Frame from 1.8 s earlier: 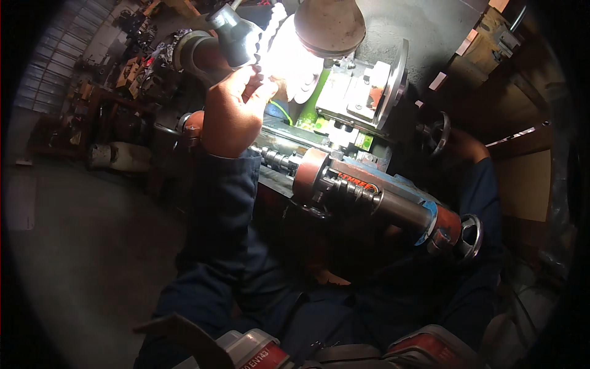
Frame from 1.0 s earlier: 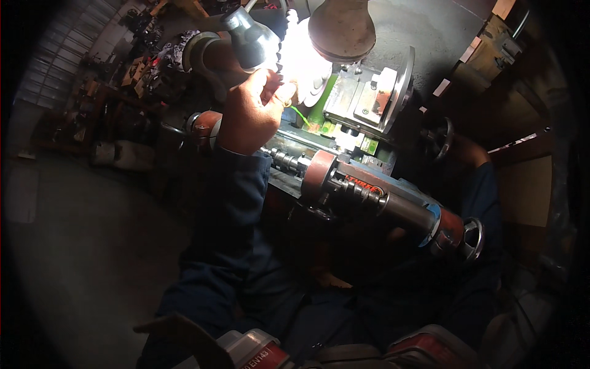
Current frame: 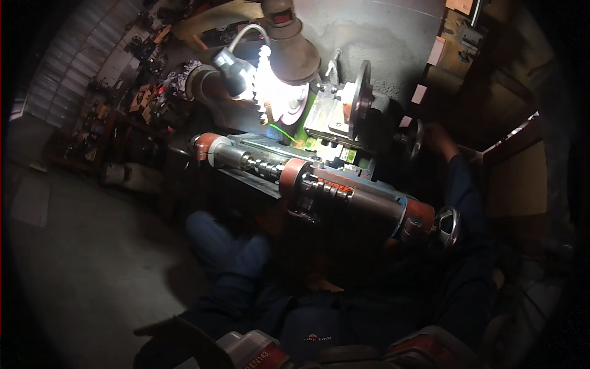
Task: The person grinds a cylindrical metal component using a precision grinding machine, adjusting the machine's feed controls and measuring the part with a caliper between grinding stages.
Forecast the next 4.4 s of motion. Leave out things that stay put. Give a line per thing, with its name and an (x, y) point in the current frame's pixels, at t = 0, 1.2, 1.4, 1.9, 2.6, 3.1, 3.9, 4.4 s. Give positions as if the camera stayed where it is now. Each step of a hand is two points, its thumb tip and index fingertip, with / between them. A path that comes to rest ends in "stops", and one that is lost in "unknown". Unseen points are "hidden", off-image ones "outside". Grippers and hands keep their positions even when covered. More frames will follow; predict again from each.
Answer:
left hand: (294, 200)/(299, 198) (297, 207)/(288, 196) (285, 205)/(279, 202) (295, 210)/(293, 210) (305, 228)/(311, 231) (306, 217)/(307, 215) (296, 207)/(317, 213) (311, 222)/(305, 201)
right hand: (422, 131)/(422, 134) (422, 133)/(421, 132) (418, 163)/(419, 163) (426, 160)/(423, 166) (426, 159)/(423, 163) (427, 161)/(424, 167) (416, 170)/(414, 173) (426, 165)/(420, 168)

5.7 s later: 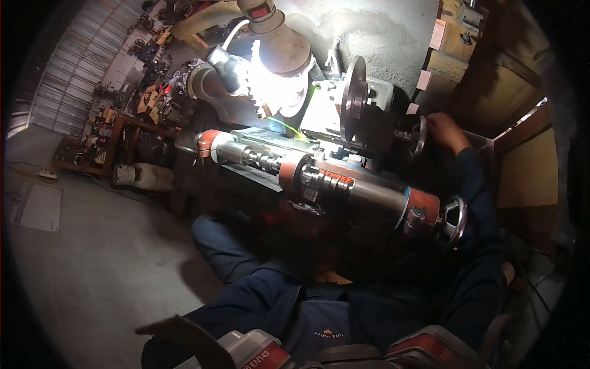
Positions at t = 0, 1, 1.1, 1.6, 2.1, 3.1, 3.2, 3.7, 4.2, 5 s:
left hand: (311, 203)/(300, 192) (299, 194)/(320, 191) (306, 205)/(313, 193) (283, 196)/(304, 191) (298, 203)/(310, 193) (301, 200)/(312, 192) (325, 235)/(313, 205) (296, 208)/(312, 199) (286, 193)/(304, 184) (293, 210)/(293, 188)
right hand: (426, 127)/(427, 125) (424, 153)/(419, 147) (426, 140)/(424, 136) (428, 135)/(427, 137) (425, 155)/(424, 164) (429, 127)/(429, 124) (433, 134)/(432, 135) (423, 130)/(423, 125) (426, 162)/(426, 160) (426, 168)/(423, 165)

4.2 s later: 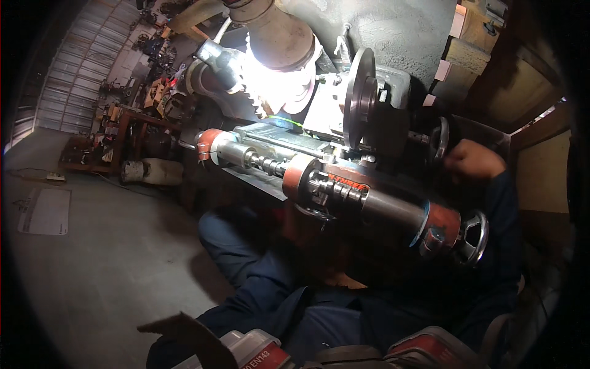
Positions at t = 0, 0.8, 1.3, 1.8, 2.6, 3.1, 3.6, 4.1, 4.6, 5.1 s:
metal feed handwheel with crank handle: (439, 141) (448, 142) (443, 143) (452, 149) (451, 146) (451, 147) (444, 144) (449, 140) (446, 140) (455, 143)
small chrome handwheel with crank handle: (315, 213) (323, 216) (320, 216) (324, 218) (324, 219) (325, 220) (325, 218) (322, 215) (324, 215) (329, 216)
left hand: (297, 193)/(317, 183) (306, 209)/(305, 185) (329, 219)/(329, 185) (349, 225)/(323, 192) (338, 234)/(332, 196) (347, 221)/(327, 193) (323, 223)/(325, 201) (320, 219)/(328, 207) (315, 215)/(324, 202) (320, 218)/(330, 207)
right hand: (451, 163)/(450, 160) (449, 168)/(446, 164) (459, 164)/(458, 163) (458, 179)/(453, 173) (464, 133)/(462, 128) (456, 172)/(451, 163) (449, 178)/(450, 170) (461, 169)/(458, 164) (461, 123)/(459, 120) (471, 126)/(467, 126)

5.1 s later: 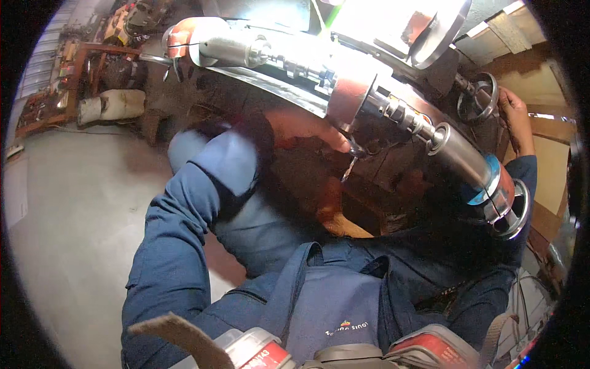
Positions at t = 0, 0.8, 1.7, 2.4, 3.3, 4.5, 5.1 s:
right hand: (499, 90)/(492, 87) (496, 88)/(490, 84) (503, 96)/(494, 99) (502, 94)/(492, 96) (472, 103)/(469, 99) (477, 125)/(472, 126) (474, 112)/(467, 108)

